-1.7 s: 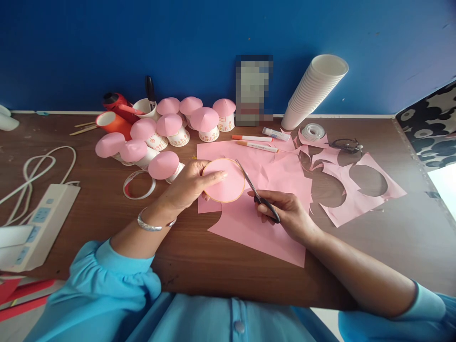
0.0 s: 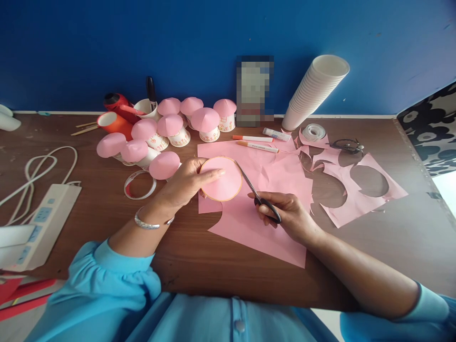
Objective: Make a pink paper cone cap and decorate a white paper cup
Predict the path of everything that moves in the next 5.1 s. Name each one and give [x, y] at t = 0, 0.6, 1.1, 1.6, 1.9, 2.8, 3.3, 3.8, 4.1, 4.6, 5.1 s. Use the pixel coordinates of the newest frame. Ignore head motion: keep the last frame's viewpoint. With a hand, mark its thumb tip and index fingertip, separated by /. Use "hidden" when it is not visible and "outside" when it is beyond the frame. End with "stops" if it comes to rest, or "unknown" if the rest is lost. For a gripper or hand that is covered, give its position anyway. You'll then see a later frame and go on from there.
pink paper circle: [221, 179] [223, 176] [223, 181] [226, 181] [228, 182] [230, 183] [231, 184] [230, 184] [228, 182] stops
left hand: [225, 173]/[221, 179] [228, 170]/[224, 174] [233, 173]/[233, 168] [235, 172]/[236, 173] [237, 174]/[238, 169] [239, 175]/[239, 174] [240, 176]/[240, 175] [240, 175]/[237, 179] [236, 172]/[234, 180] [234, 171]/[231, 181] [234, 170]/[224, 183]

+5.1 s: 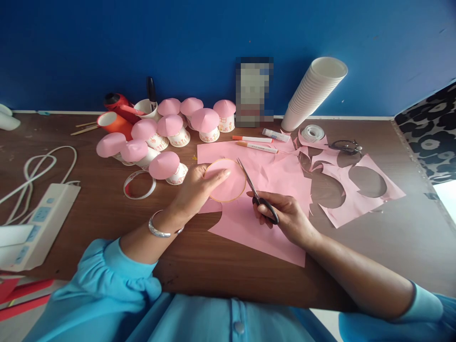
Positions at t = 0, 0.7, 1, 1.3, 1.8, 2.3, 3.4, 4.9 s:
pink paper circle: [225, 181] [223, 179] [222, 179] [221, 178] [231, 190] [237, 197] [225, 191] [226, 193]
black-handled scissors: [256, 195] [255, 195] [255, 195] [256, 195] [267, 183] [265, 186] [254, 196] [252, 197]
left hand: [233, 170]/[224, 183] [231, 170]/[213, 184] [230, 169]/[215, 184] [229, 168]/[216, 183] [242, 182]/[236, 190] [246, 186]/[233, 196] [234, 178]/[231, 184] [236, 181]/[236, 182]
right hand: [257, 205]/[244, 195] [256, 205]/[244, 197] [255, 205]/[244, 197] [257, 204]/[245, 197] [258, 199]/[257, 181] [253, 201]/[256, 187] [253, 212]/[245, 200] [253, 212]/[243, 199]

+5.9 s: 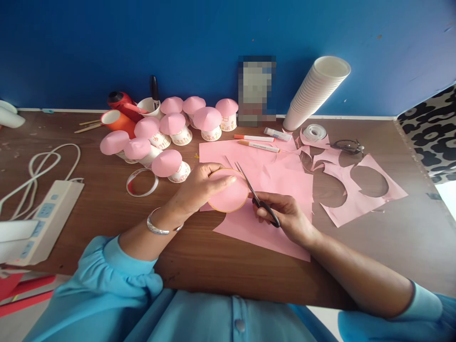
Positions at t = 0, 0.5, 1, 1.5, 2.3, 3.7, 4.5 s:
pink paper circle: [228, 191] [228, 191] [227, 191] [225, 190] [223, 189] [221, 189] [239, 182]
black-handled scissors: [254, 195] [255, 194] [254, 195] [254, 196] [255, 197] [264, 186] [273, 167]
left hand: [238, 178]/[240, 179] [239, 178]/[238, 180] [239, 178]/[237, 182] [237, 177]/[238, 180] [235, 177]/[231, 184] [235, 179]/[231, 184] [244, 184]/[238, 182]
right hand: [254, 211]/[244, 198] [255, 208]/[244, 197] [255, 209]/[245, 198] [255, 209]/[244, 200] [255, 211]/[245, 201] [258, 207]/[253, 189] [255, 181]/[262, 167]

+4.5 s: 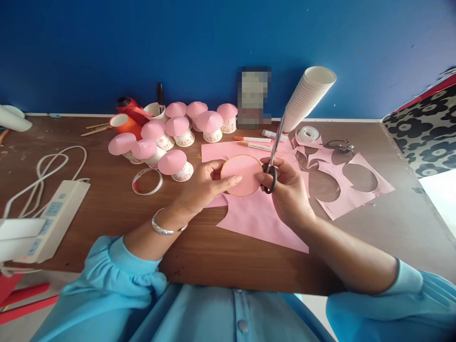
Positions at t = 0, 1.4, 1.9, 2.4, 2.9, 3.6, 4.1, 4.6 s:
pink paper circle: [242, 176] [231, 182] [226, 180] [229, 187] [217, 167] [214, 170] [220, 169] [225, 166]
black-handled scissors: [271, 161] [253, 182] [261, 191] [255, 192] [283, 176] [255, 203] [258, 196] [270, 180]
left hand: [246, 177]/[240, 176] [242, 174]/[240, 176] [238, 173]/[237, 174] [241, 178]/[241, 179] [222, 158]/[224, 157] [221, 163]/[219, 162] [225, 162]/[226, 159] [228, 166]/[228, 162]
right hand: [256, 174]/[262, 163] [241, 195]/[244, 187] [258, 206]/[252, 193] [255, 209]/[246, 196] [274, 190]/[279, 170] [265, 206]/[255, 198] [273, 202]/[261, 195] [266, 188]/[262, 182]

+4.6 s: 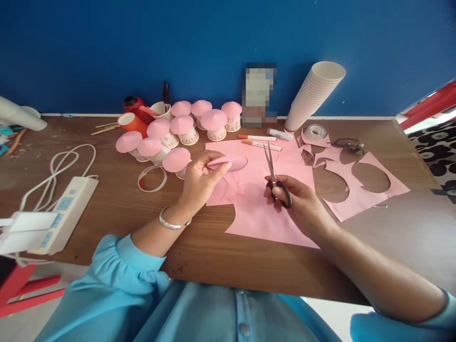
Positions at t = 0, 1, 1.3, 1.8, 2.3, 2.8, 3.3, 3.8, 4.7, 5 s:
pink paper circle: [228, 163] [246, 180] [244, 182] [232, 166] [236, 167] [239, 172] stops
black-handled scissors: [274, 179] [267, 168] [266, 169] [281, 179] [272, 194] [267, 195] stops
left hand: [230, 164]/[231, 160] [249, 180]/[249, 179] [247, 181]/[248, 179] [233, 167]/[230, 171] [236, 168]/[234, 172] [241, 173]/[238, 177] [240, 173]/[237, 179] [241, 173]/[231, 181] [239, 173]/[238, 177] [240, 174]/[238, 175]
right hand: [269, 187]/[266, 181] [254, 185]/[262, 172] [252, 186]/[259, 174] [276, 194]/[275, 182] [270, 210]/[263, 194] [267, 211]/[259, 196] [267, 209]/[260, 197] [268, 209]/[261, 196] stops

